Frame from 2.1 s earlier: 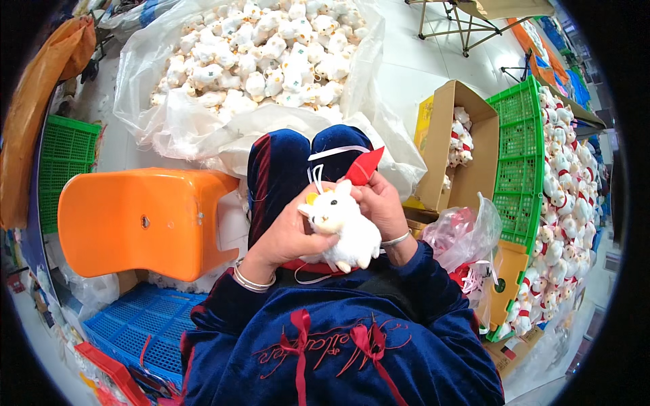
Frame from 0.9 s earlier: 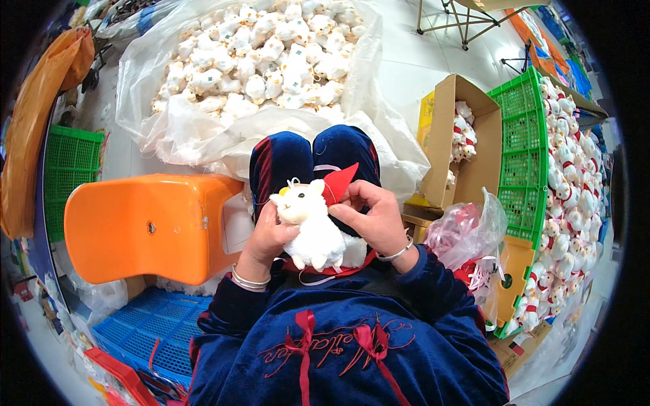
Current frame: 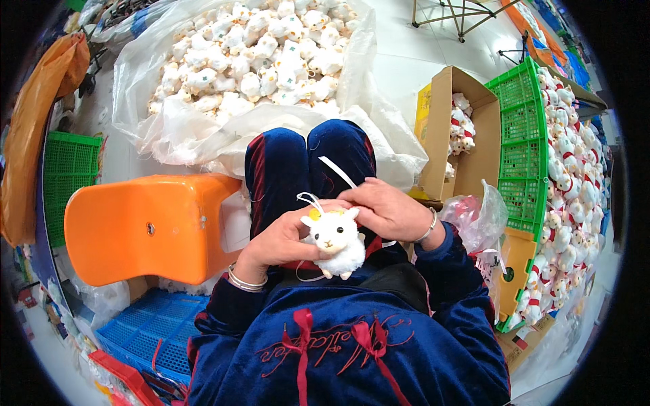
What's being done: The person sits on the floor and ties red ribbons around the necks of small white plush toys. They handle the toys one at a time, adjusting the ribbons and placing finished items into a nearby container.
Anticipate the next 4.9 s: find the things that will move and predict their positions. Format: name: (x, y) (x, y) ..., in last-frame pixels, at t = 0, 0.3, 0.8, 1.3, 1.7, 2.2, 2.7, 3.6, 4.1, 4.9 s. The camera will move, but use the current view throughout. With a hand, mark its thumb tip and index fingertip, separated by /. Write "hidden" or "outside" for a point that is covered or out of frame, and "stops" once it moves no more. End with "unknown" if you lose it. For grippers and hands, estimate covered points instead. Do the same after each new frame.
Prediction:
small white plush lamb: (337, 242) (337, 240) (338, 239) (339, 228) (337, 231) (317, 202) (322, 181) (316, 181) (315, 185) (317, 186)
red cape with pink ribbon ties: (350, 189) (356, 207) (365, 236) (314, 227) (308, 229) (300, 198) (307, 182) (314, 175) (314, 171) (324, 177)
left hand: (328, 254)/(345, 208) (331, 254)/(338, 219) (333, 251)/(336, 235) (333, 234)/(330, 231) (331, 236)/(319, 236) (318, 204)/(302, 203) (314, 183)/(299, 183) (318, 177)/(320, 174) stops
right hand: (354, 215)/(345, 209) (351, 235)/(351, 228) (357, 244)/(354, 234) (357, 225)/(358, 223) (351, 227)/(353, 232) (332, 204)/(334, 201) (338, 178)/(343, 176) (325, 184)/(323, 176) (313, 176)/(321, 171) (318, 166)/(323, 161)

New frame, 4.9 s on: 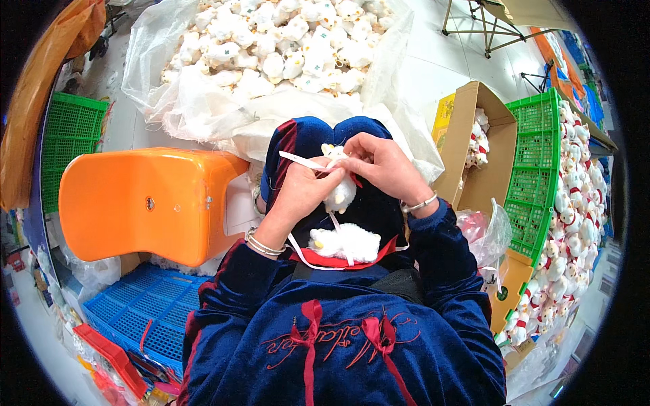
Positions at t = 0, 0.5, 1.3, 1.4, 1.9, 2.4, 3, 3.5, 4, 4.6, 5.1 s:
left hand: (344, 171)/(344, 173) (333, 175)/(334, 173) (335, 187)/(328, 187) (336, 186)/(330, 191) (330, 179)/(334, 176) (333, 182)/(334, 175) (336, 176)/(335, 172) stops
right hand: (345, 162)/(350, 158) (362, 163)/(357, 160) (357, 170)/(361, 188) (359, 166)/(362, 185) (344, 201)/(347, 205) (351, 188)/(356, 189) (348, 179)/(354, 176) (346, 176)/(345, 170) (348, 179)/(349, 175) (345, 176)/(352, 172) (352, 172)/(354, 174)

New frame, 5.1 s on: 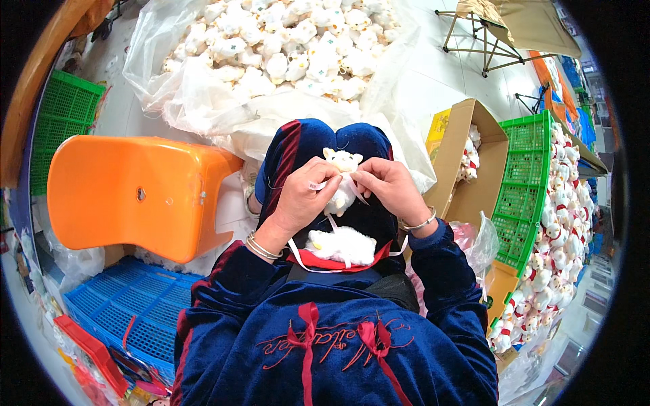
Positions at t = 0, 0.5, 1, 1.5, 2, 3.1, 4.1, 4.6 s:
red cape with pink ribbon ties: (347, 179) (342, 180) (334, 184) (351, 184) (349, 181) (332, 179) (347, 178) (348, 177)
left hand: (337, 179)/(335, 176) (337, 177)/(335, 176) (338, 181)/(336, 177) (338, 186)/(339, 179) (325, 185)/(325, 179) (339, 203)/(340, 201) (345, 181)/(344, 177) (346, 184)/(349, 174)
right hand: (353, 176)/(354, 178) (347, 185)/(346, 188) (342, 175)/(342, 170) (359, 178)/(364, 176) (384, 151)/(373, 164) (345, 185)/(343, 174) (350, 179)/(351, 175) (353, 181)/(353, 178)

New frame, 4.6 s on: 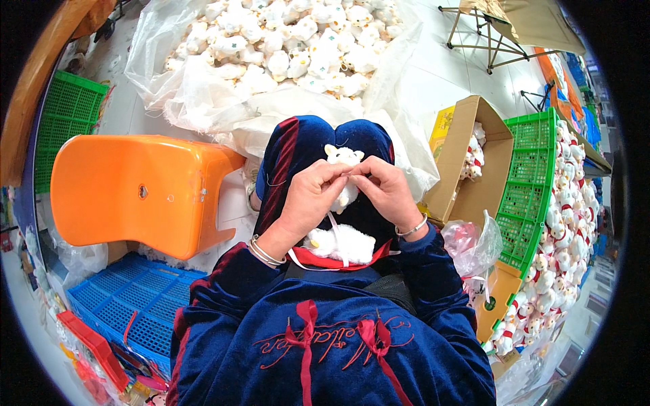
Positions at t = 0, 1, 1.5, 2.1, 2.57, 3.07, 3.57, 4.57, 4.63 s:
left hand: (346, 181)/(349, 171) (345, 183)/(344, 183) (345, 179)/(344, 177) stops
right hand: (353, 179)/(353, 175) (364, 171)/(369, 173) (359, 183)/(360, 185) (356, 180)/(354, 175) (358, 169)/(354, 167) (379, 165)/(377, 141) (364, 177)/(368, 166) (367, 171)/(359, 183) (367, 172)/(359, 185)

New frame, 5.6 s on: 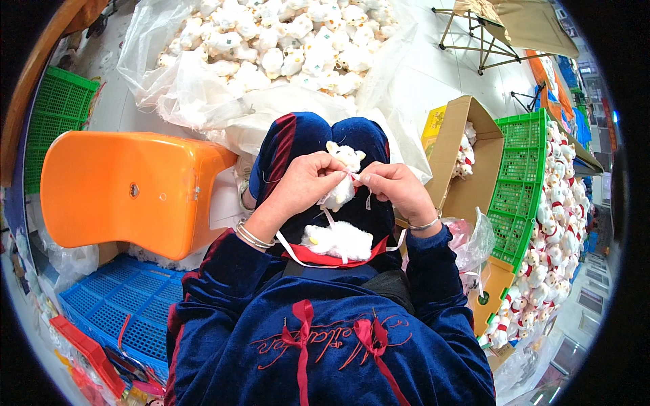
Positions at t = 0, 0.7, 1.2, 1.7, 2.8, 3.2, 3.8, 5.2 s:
right hand: (362, 177)/(356, 184) (348, 179)/(350, 168) (351, 178)/(352, 172) (352, 166)/(355, 171) (349, 165)/(354, 167) (345, 169)/(348, 167) (346, 178)/(346, 175) (346, 178)/(347, 172)

